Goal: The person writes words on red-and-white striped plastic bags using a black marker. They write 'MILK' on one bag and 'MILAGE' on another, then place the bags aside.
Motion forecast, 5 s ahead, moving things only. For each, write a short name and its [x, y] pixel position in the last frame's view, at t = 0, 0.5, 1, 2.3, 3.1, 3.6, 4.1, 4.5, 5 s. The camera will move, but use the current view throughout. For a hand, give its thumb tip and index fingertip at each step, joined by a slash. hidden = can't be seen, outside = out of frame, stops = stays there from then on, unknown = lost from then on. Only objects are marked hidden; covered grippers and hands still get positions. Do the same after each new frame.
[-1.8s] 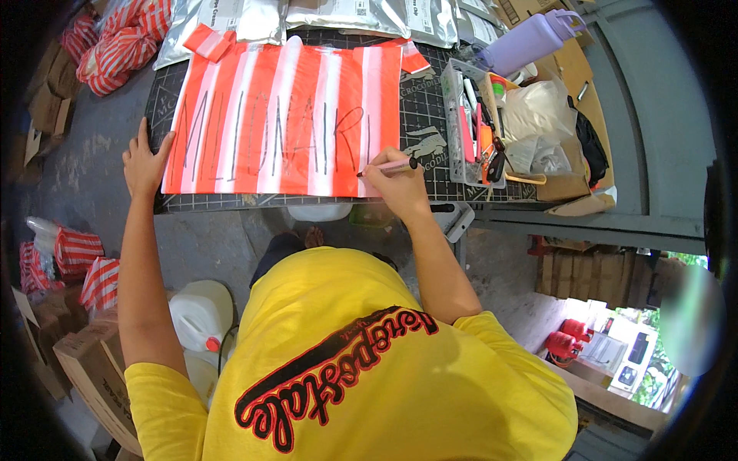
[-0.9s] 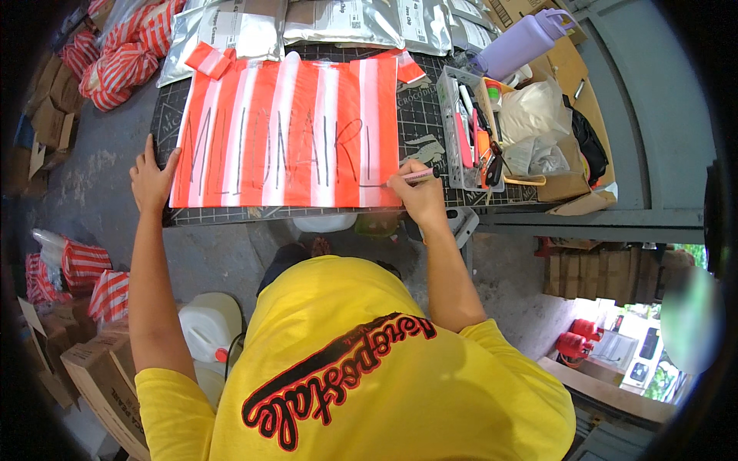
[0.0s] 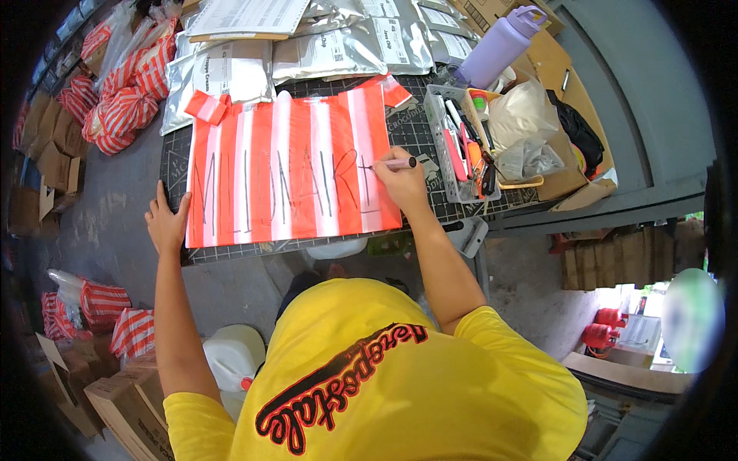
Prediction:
red-and-white striped plastic bag with handwriting: [291, 171] [291, 171] [291, 171] [291, 171] [291, 171] [291, 165] [281, 158] [271, 190] [285, 171]
black marker with silver barrel: [392, 164] [384, 153] [401, 144] [401, 190] [410, 236] [396, 229] [407, 194] [547, 249] [410, 104]
left hand: [188, 195]/[158, 182] [187, 196]/[159, 182] [187, 196]/[159, 182] [187, 194]/[159, 180] [195, 235]/[178, 213] [203, 250]/[209, 225] [208, 240]/[208, 213] [133, 209]/[131, 205] [193, 131]/[187, 130]
right hand: [375, 164]/[380, 167] [370, 153]/[376, 155] [385, 145]/[390, 147] [385, 195]/[394, 198] [399, 240]/[400, 218] [391, 229]/[390, 212] [391, 176]/[396, 163] [498, 183]/[540, 193] [399, 100]/[412, 86]

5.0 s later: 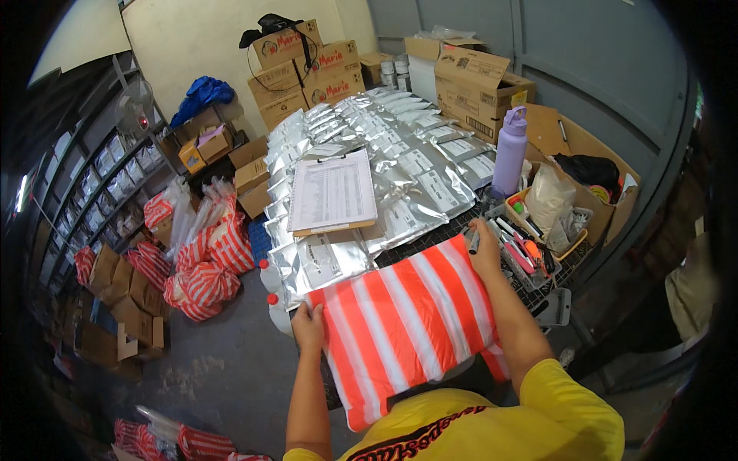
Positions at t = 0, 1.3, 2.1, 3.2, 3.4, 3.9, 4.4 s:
black marker with silver barrel: [475, 240] [455, 263] [371, 288] [374, 301] [382, 311] [395, 325] [385, 291]
left hand: [320, 306]/[312, 306] [350, 328]/[339, 312] stops
right hand: [467, 240]/[471, 227] [446, 263]/[451, 248] [361, 291]/[364, 293] [363, 309]/[368, 311] [370, 317]/[375, 319] [381, 333]/[384, 335] [374, 298]/[377, 300]

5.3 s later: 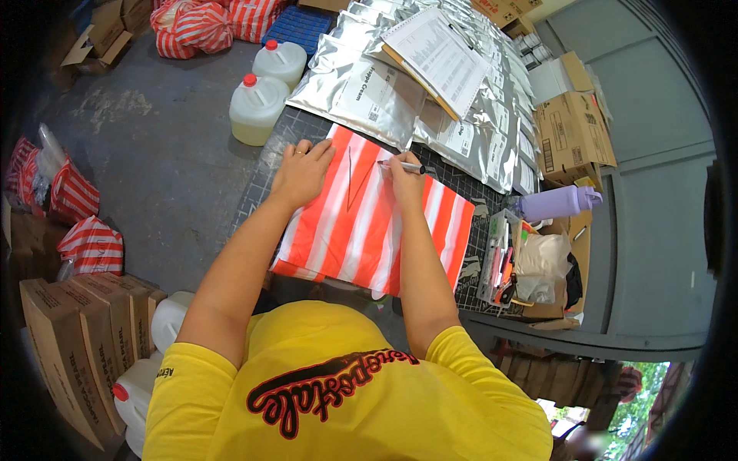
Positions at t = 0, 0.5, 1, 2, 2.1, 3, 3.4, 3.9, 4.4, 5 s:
black marker with silver barrel: [402, 166] [401, 183] [394, 217] [408, 174] [408, 174] [400, 223] [419, 219] [426, 187] [421, 201] [420, 229]
right hand: [392, 159]/[391, 166] [388, 178]/[388, 184] [378, 209]/[378, 216] [394, 168]/[394, 169] [394, 168]/[393, 169] [384, 217]/[383, 221] [407, 211]/[404, 215] [413, 181]/[411, 181] [408, 196]/[406, 198] [407, 224]/[406, 228]

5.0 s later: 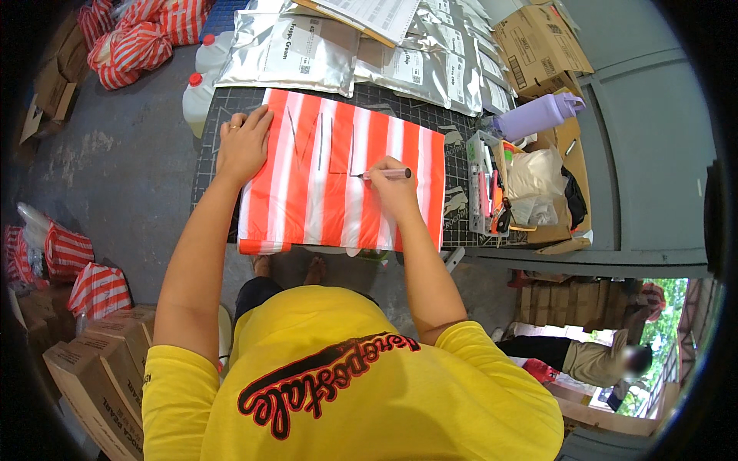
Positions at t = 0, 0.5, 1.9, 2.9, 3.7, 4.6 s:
black marker with silver barrel: [386, 174] [412, 138] [400, 133] [401, 158] [432, 149] [420, 182]
right hand: [370, 171]/[370, 176] [397, 134]/[395, 136] [385, 130]/[387, 132] [386, 155]/[383, 161] [420, 144]/[417, 149] [404, 181]/[406, 186]

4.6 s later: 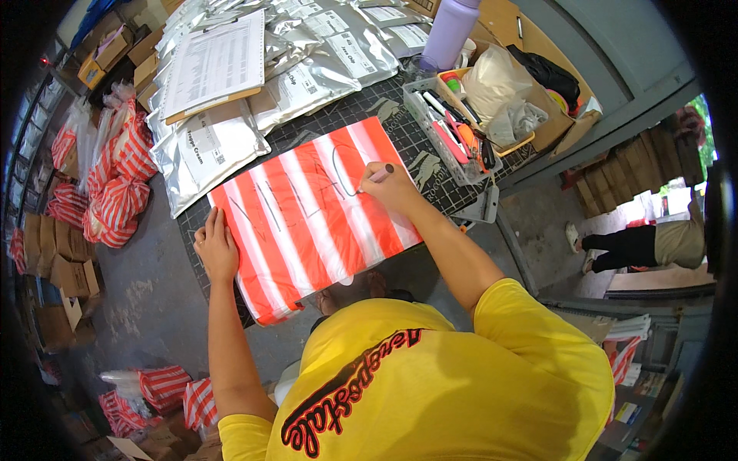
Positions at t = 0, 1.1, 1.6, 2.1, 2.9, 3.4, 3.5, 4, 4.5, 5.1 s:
black marker with silver barrel: [377, 176] [383, 171] [373, 136] [393, 170] [384, 142] [381, 131] [369, 133] [409, 127] [415, 220] [406, 264]
right hand: [362, 186]/[367, 188] [370, 177]/[375, 182] [359, 139]/[362, 139] [378, 177]/[381, 180] [369, 146]/[375, 151] [366, 135]/[371, 138] [358, 136]/[362, 137] [394, 124]/[397, 124] [425, 210]/[413, 208] [383, 268]/[386, 267]

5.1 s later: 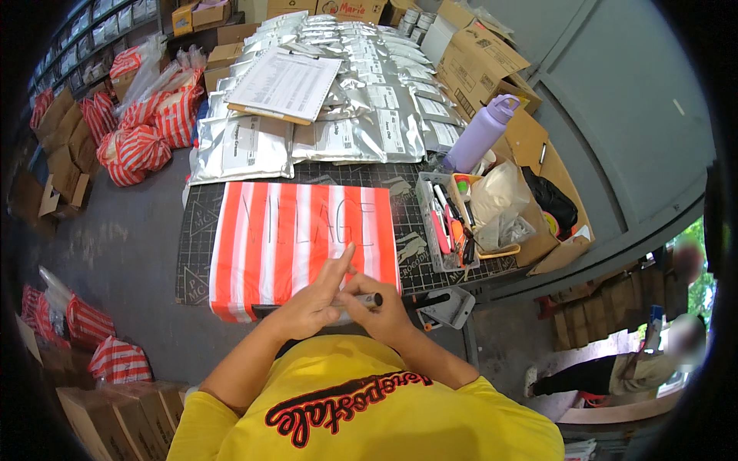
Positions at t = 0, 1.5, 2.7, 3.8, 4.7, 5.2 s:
red-and-white striped plastic bag with handwriting: [304, 244] [309, 246] [312, 245] [311, 243] [232, 280] [73, 356]
left hand: [341, 314]/[347, 245] [303, 299]/[308, 283] [296, 264]/[302, 255] [317, 270]/[316, 259] [118, 309]/[113, 303] unknown
right hand: [341, 297]/[344, 299] [354, 317]/[357, 323] [338, 372]/[340, 374] [423, 282]/[417, 286] [294, 289]/[290, 296] [103, 285]/[103, 292]

